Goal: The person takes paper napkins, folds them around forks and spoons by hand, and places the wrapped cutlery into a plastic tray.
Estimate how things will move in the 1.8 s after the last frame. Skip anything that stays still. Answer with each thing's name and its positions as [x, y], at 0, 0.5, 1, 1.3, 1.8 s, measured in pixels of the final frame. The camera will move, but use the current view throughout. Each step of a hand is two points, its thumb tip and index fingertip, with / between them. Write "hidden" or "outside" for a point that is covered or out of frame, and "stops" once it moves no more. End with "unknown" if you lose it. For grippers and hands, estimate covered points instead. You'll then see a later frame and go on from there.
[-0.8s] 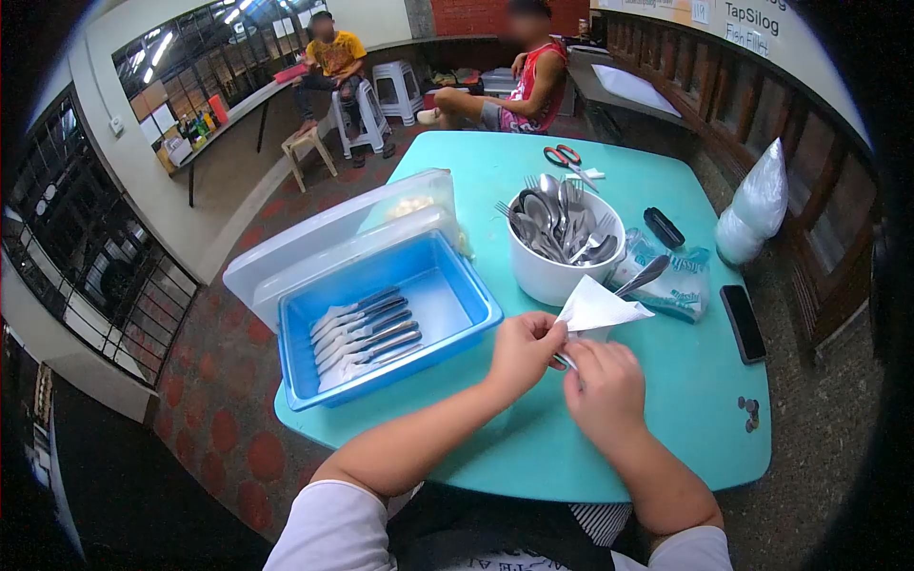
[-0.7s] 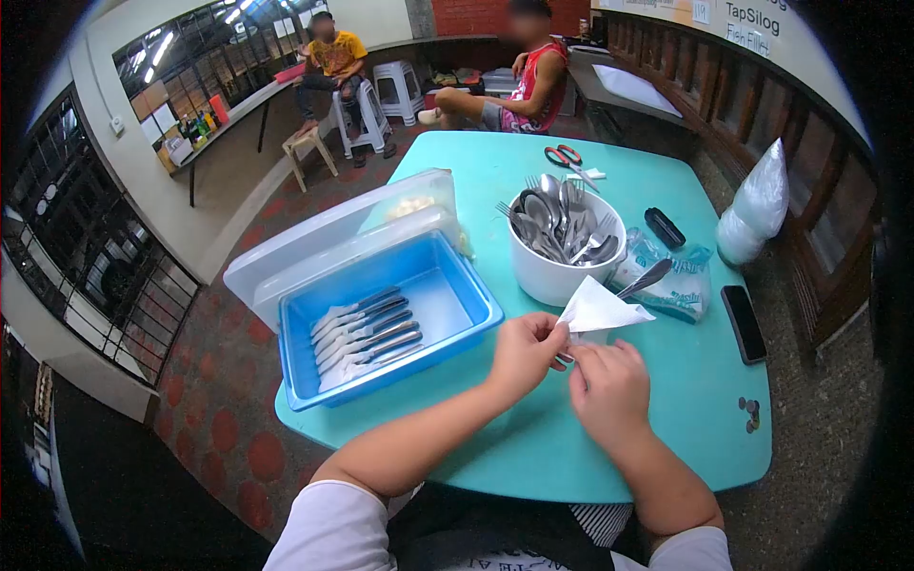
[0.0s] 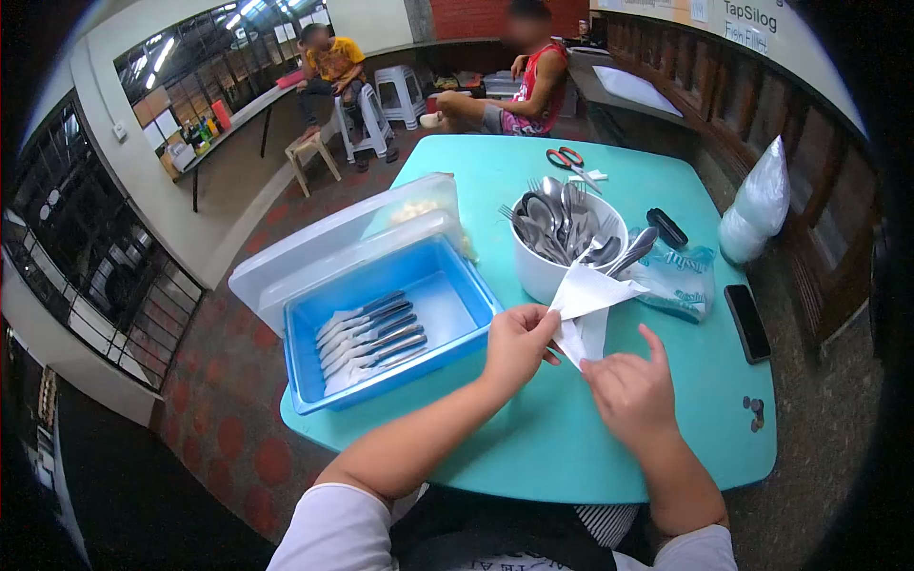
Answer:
white paper napkin: [586, 303] [592, 310] [606, 321] [613, 337] [610, 338]
metal spoon and fork pair: [615, 270] [623, 282] [638, 299] [646, 321] [640, 324]
left hand: [555, 309]/[562, 323] [564, 318]/[566, 330] [576, 332]/[578, 342] [585, 345]/[585, 354] [582, 346]/[579, 350]
right hand: [592, 374]/[592, 372] [571, 399]/[571, 377] [577, 384]/[578, 363] [596, 385]/[587, 371] [576, 406]/[583, 378]

